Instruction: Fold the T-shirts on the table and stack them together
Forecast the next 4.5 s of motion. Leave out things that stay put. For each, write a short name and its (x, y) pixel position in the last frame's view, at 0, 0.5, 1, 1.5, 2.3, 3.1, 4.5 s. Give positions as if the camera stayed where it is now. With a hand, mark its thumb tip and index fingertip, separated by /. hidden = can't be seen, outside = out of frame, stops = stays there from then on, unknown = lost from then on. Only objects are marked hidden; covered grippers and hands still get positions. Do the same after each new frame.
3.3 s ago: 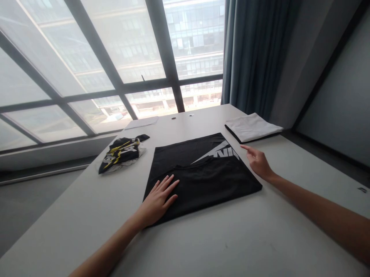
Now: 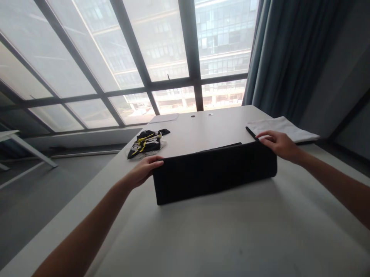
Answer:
black T-shirt with white logo: (215, 172) (209, 166) (209, 163) (208, 160) (213, 160) (219, 172) (207, 168)
left hand: (164, 163)/(166, 161) (172, 158)/(171, 160) (174, 155)/(172, 156) (197, 156)/(197, 150) (208, 168)/(208, 159) (207, 171)/(206, 162) (209, 166)/(209, 157)
right hand: (259, 139)/(256, 138) (236, 142)/(235, 143) (235, 141)/(234, 142) (218, 149)/(216, 146) (251, 144)/(245, 140) (234, 160)/(231, 156) (211, 165)/(213, 156)

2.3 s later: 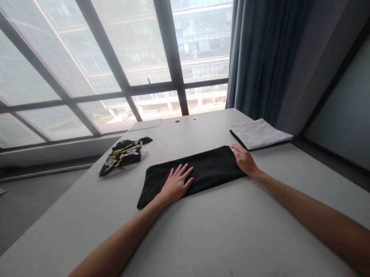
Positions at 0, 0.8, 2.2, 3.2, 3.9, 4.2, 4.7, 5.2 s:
black T-shirt with white logo: (197, 172) (201, 188) (187, 186) stops
left hand: (193, 179)/(193, 168) (192, 182)/(192, 172) (195, 176)/(194, 166) (200, 180)/(199, 168) (181, 174)/(178, 165) (170, 169)/(168, 163) (183, 174)/(182, 164) (192, 180)/(194, 168)
right hand: (235, 150)/(229, 145) (219, 168)/(216, 163) (197, 175)/(199, 164) (203, 168)/(202, 158) (206, 168)/(205, 160) stops

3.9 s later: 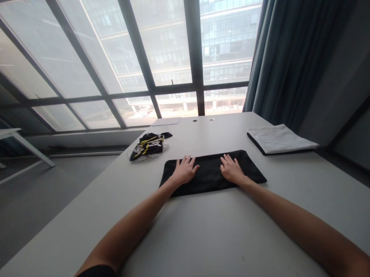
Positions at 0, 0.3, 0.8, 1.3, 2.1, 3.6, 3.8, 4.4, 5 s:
black T-shirt with white logo: (210, 172) (210, 172) (210, 172) (210, 172) (210, 172) (209, 172) (209, 173) (214, 171) (220, 170)
left hand: (199, 166)/(196, 159) (189, 161)/(187, 156) (201, 166)/(200, 158) (209, 173)/(211, 163) (215, 178)/(217, 167) (176, 165)/(171, 160) (174, 163)/(171, 156) (183, 153)/(182, 142) (191, 151)/(193, 147)
right hand: (222, 165)/(221, 158) (223, 163)/(222, 157) (224, 164)/(222, 157) (223, 164)/(222, 157) (217, 166)/(215, 160) (216, 168)/(215, 161) (216, 166)/(215, 160) (189, 163)/(186, 163) (203, 160)/(203, 157)

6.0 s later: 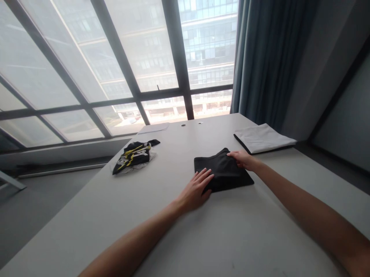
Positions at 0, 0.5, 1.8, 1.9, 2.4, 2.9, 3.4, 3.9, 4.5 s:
black T-shirt with white logo: (222, 171) (225, 168) (231, 169) (232, 168) (229, 170) stops
left hand: (209, 191)/(216, 175) (211, 191)/(217, 175) (222, 167)/(227, 165) (228, 167)/(230, 162) (232, 169)/(231, 161) (221, 161)/(219, 154) (221, 162)/(220, 155) (229, 170)/(229, 161) (215, 161)/(214, 155)
right hand: (227, 157)/(227, 156) (229, 155)/(229, 152) (243, 156)/(243, 153) (243, 152)/(243, 150) (232, 159)/(231, 152) (233, 155)/(232, 147) (227, 162)/(226, 155) (233, 160)/(232, 153) (233, 160)/(232, 153)

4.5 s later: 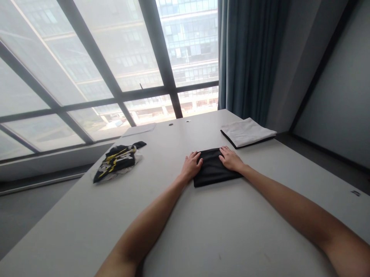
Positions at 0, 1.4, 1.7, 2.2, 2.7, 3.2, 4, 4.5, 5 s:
black T-shirt with white logo: (215, 166) (214, 177) (215, 178) (213, 175) (214, 174) (210, 175) (233, 147) (251, 122) (249, 128)
left hand: (202, 159)/(202, 153) (191, 174)/(195, 165) (194, 182)/(195, 169) (187, 165)/(190, 159) (196, 165)/(193, 157) (197, 167)/(195, 163) (218, 155)/(208, 141) (239, 129)/(233, 118) (239, 128)/(230, 123)
right hand: (220, 156)/(219, 149) (204, 152)/(201, 148) (201, 161)/(199, 154) (225, 158)/(222, 152) (244, 181)/(242, 182) (227, 176)/(226, 177) (249, 139)/(245, 135) (261, 114)/(260, 112) (258, 122)/(259, 121)

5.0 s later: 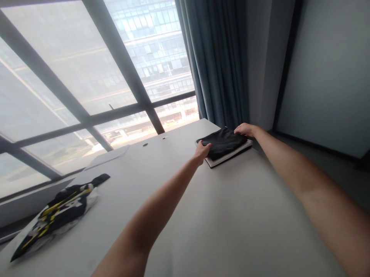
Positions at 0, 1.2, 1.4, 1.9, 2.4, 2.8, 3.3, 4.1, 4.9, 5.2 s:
black and yellow patterned T-shirt: (57, 214) (57, 214) (57, 214) (57, 214) (57, 214) (57, 214) (57, 216) (61, 219) (99, 206) (111, 202)
left hand: (212, 144)/(203, 138) (148, 206)/(149, 193) (149, 214)/(153, 199) (153, 214)/(157, 201) (148, 210)/(153, 202) (83, 210)/(74, 203) (78, 218)/(74, 212) (87, 214)/(74, 211) unknown
right hand: (233, 133)/(234, 132) (165, 189)/(165, 183) (161, 200)/(163, 193) (162, 205)/(164, 196) stops

